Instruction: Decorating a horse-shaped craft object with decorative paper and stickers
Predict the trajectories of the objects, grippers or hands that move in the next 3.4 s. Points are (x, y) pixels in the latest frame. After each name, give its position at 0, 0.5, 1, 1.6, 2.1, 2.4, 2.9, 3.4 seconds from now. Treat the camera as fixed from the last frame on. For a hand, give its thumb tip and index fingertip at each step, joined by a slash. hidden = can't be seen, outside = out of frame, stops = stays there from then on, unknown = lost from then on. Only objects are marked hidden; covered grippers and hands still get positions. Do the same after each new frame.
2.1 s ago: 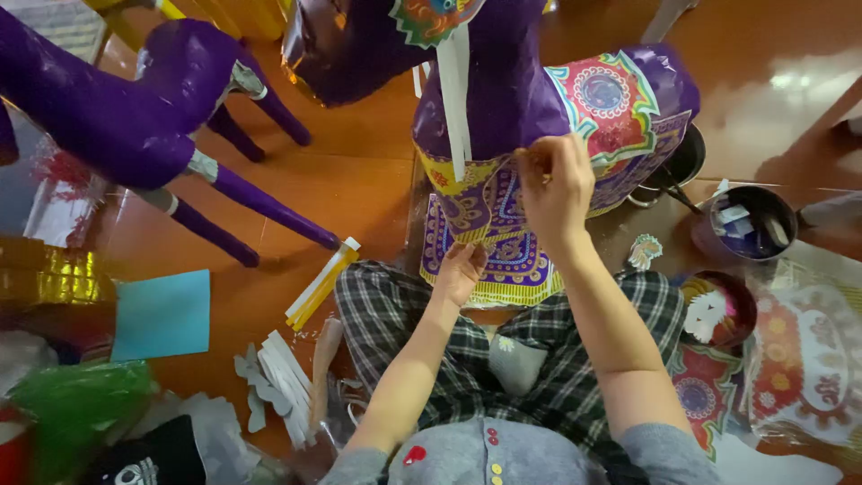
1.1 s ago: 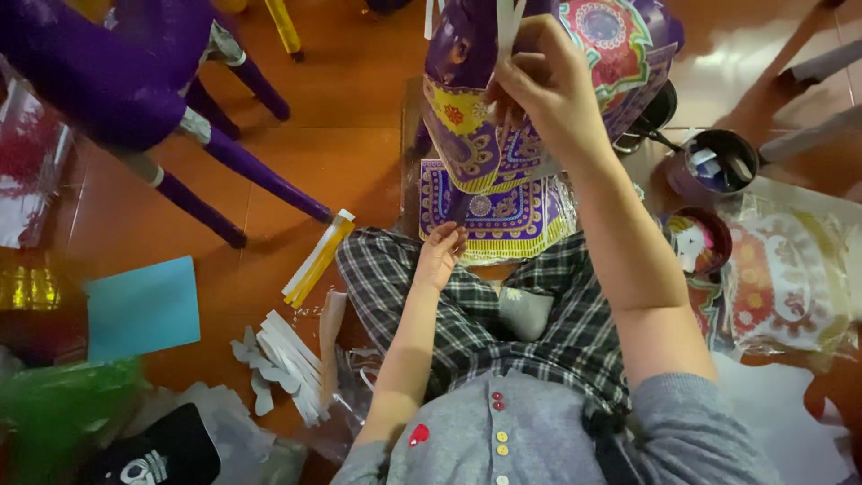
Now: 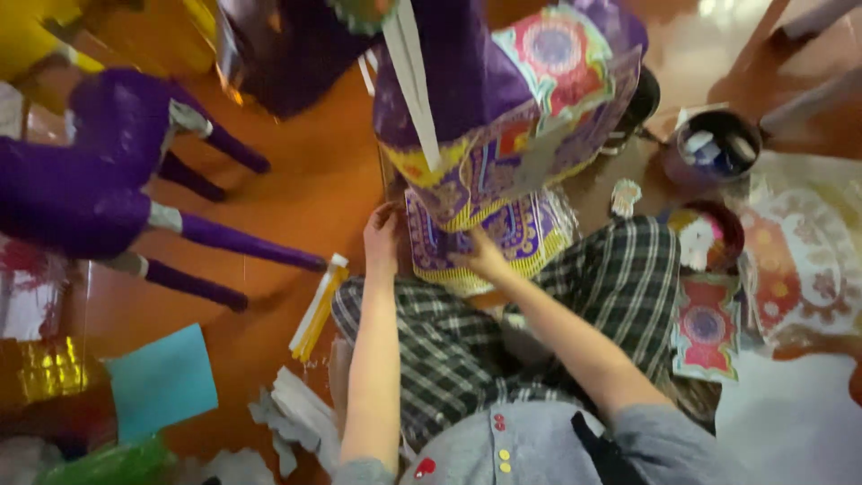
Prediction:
decorated purple paper horse: (498, 108) (502, 117) (475, 75) (480, 26) (470, 35) (462, 42) (460, 40) (468, 44)
left hand: (395, 212)/(392, 202) (410, 146)/(403, 148) (443, 200)/(419, 176) (423, 169)/(411, 151) (419, 166)/(406, 152) (420, 187)/(396, 172) (468, 251)/(469, 249) (489, 143)/(474, 125)
right hand: (445, 266)/(461, 221) (443, 238)/(460, 233) (501, 197)/(503, 168) (489, 152)/(499, 132) (490, 156)/(505, 134) (518, 253)/(523, 252) (508, 221)/(507, 219) (466, 70)/outside

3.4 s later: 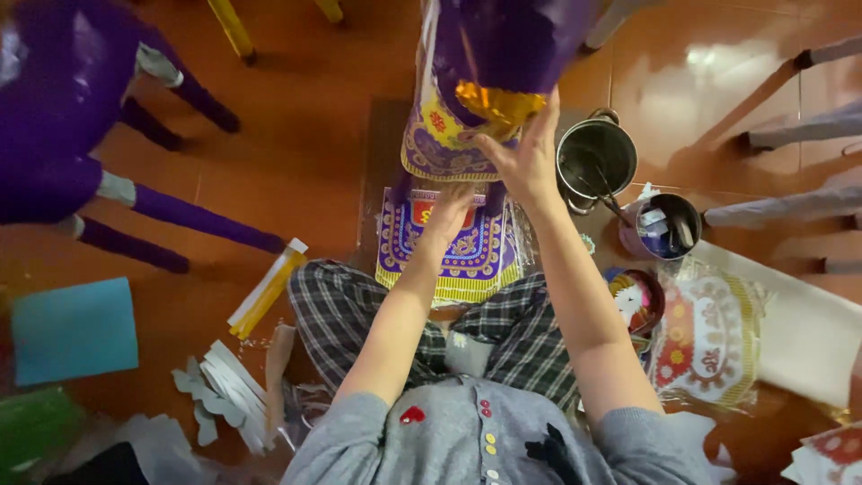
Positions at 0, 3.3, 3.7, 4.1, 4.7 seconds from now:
decorated purple paper horse: (478, 81) (742, 49) stops
plain purple paper horse: (54, 121) (54, 121) (54, 121) (54, 121) (73, 111)
left hand: (475, 188)/(465, 162) (361, 244)/(364, 238) (340, 236)/(327, 224) (188, 210)/(127, 230) (158, 133)/(122, 135)
right hand: (474, 136)/(552, 79) (667, 136)/(706, 130) (585, 218)/(584, 222) (571, 242)/(569, 232) (556, 238)/(555, 233)

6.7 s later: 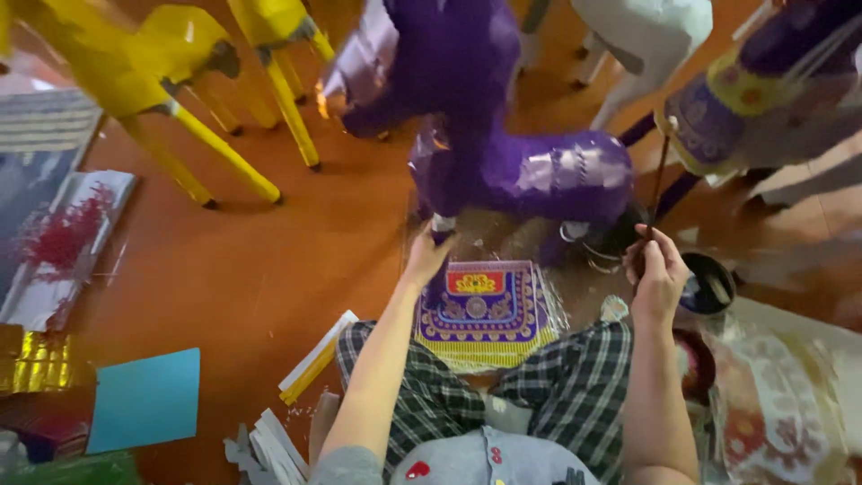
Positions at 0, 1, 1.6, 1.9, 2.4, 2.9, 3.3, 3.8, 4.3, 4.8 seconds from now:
plain purple paper horse: (505, 162) (500, 168) (498, 168) (498, 168) (503, 168) (504, 167) (492, 171) (496, 167) (495, 183) (442, 219)
long thin glue brush: (657, 189) (468, 144) (570, 241) (601, 231) (472, 232) (586, 233) (618, 243) (630, 224) (651, 256) (646, 253)
left hand: (458, 236)/(450, 218) (452, 240)/(441, 223) (457, 238)/(446, 221) (457, 239)/(448, 226) (459, 237)/(450, 225) (457, 239)/(447, 227) (452, 239)/(444, 229) (452, 240)/(445, 236) (452, 252)/(438, 239) (459, 332)/(454, 310)
right hand: (645, 245)/(637, 229) (497, 200)/(494, 180) (569, 274)/(575, 263) (591, 268)/(601, 260) (467, 265)/(472, 254) (575, 274)/(572, 260) (604, 264)/(607, 254) (617, 259)/(615, 252) (619, 260)/(617, 256) (577, 327)/(575, 316)

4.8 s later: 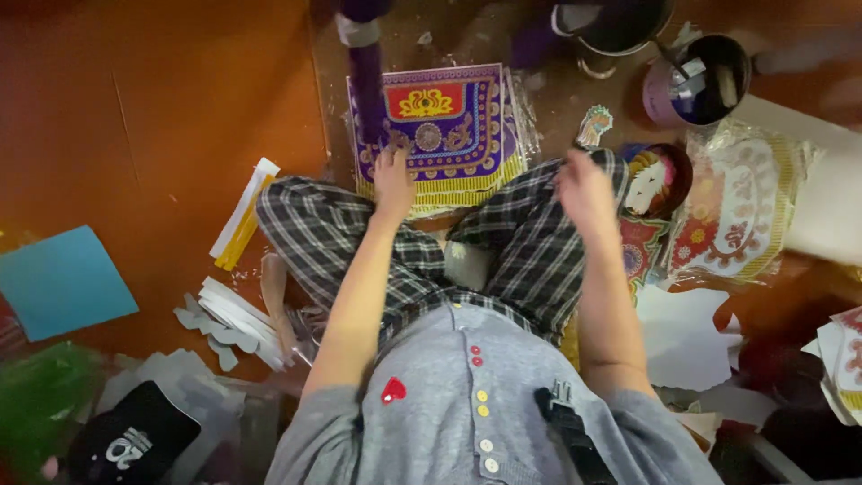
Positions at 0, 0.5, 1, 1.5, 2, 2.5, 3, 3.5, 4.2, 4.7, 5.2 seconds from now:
plain purple paper horse: (370, 27) (370, 27) (370, 27) (370, 27) (370, 27) (370, 27) (370, 27) (370, 27) (370, 27) outside outside
long thin glue brush: (669, 58) (669, 58) (669, 58) (669, 58) (523, 178) (565, 120) (574, 126) (672, 51) stops
white paper strip tassel: hidden hidden hidden hidden (212, 319) (226, 316) (235, 301) (195, 314) (375, 158) outside outside
left hand: (413, 173)/(405, 147) (431, 175)/(413, 134) (420, 176)/(412, 135) (409, 164)/(398, 145) (203, 255)/(205, 255) (208, 306)/(206, 299) (223, 275)/(214, 277) (158, 306)/(152, 306) (380, 154)/(382, 148) unknown
right hand: (561, 172)/(560, 155) (471, 190)/(456, 167) (473, 156)/(461, 126) (476, 146)/(471, 124) (494, 188)/(496, 179) (541, 178)/(542, 188) (554, 177)/(556, 180) (642, 89)/(650, 81) (384, 161)/(379, 142) unknown

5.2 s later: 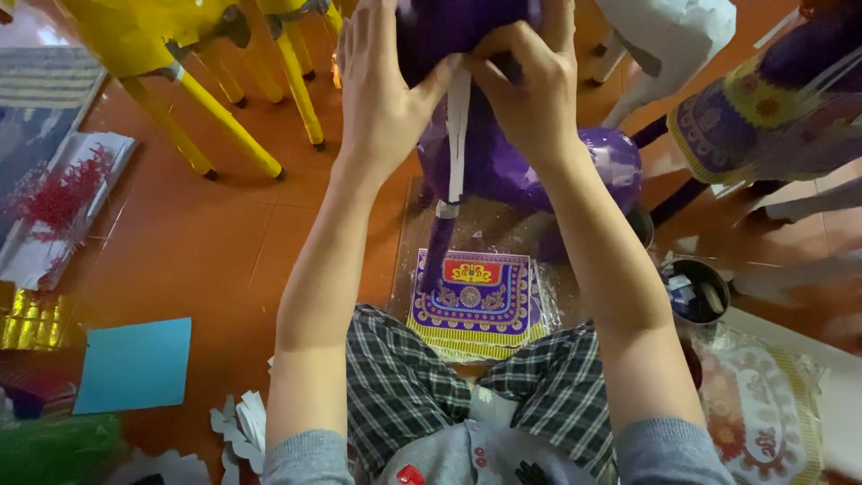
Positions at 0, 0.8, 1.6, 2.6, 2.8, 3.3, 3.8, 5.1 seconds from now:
white paper strip tassel: (457, 128) (457, 149) stops
small colorful feather-shaped sticker: (605, 309) (605, 309) (605, 309) (603, 319) (609, 315) (612, 277) (589, 236) (463, 235)
left hand: (459, 54)/outside (451, 79)/(436, 58) (509, 344)/(507, 327) (481, 347)/(476, 326) (489, 345)/(487, 325) (479, 340)/(478, 322) (464, 337)/(461, 319) (461, 252)/(455, 254)
right hand: (471, 50)/(489, 54) (513, 88)/(532, 82) (681, 424)/(675, 425) (601, 308)/(602, 311) (607, 307)/(609, 309) (615, 285)/(618, 279) (587, 224)/(587, 228) (475, 257)/(475, 243)

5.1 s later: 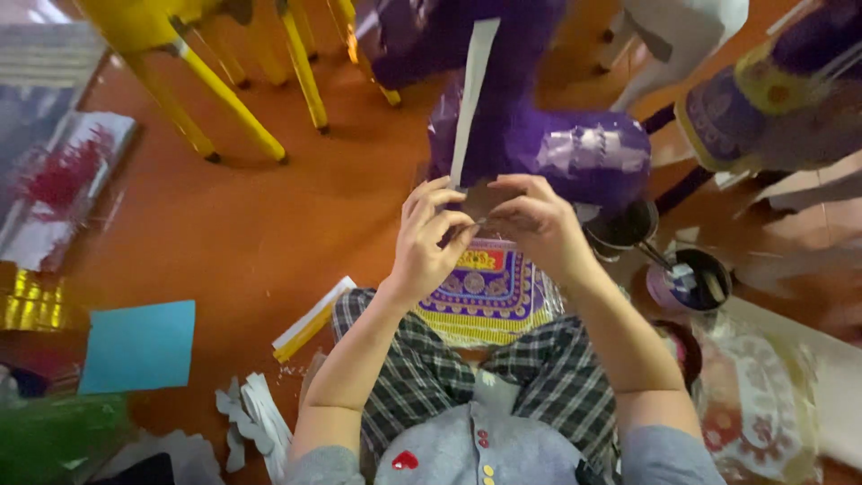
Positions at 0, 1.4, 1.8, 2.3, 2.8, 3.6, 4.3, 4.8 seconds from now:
yellow paper strip: hidden hidden (298, 429) (288, 436) (365, 307) (394, 321) (502, 282) (519, 282)
left hand: (475, 223)/(469, 224) (358, 89)/(326, 52) (236, 376)/(238, 376) (301, 376)/(290, 376) (369, 316)/(354, 312) (370, 302)/(372, 294) (367, 336)/(347, 310) (496, 314)/(489, 300)
right hand: (489, 228)/(489, 213) (585, 52)/(598, 8) (560, 276)/(558, 277) (526, 296)/(529, 297) (358, 317)/(363, 297) (398, 310)/(410, 302) (492, 286)/(503, 276) (513, 275)/(524, 274)

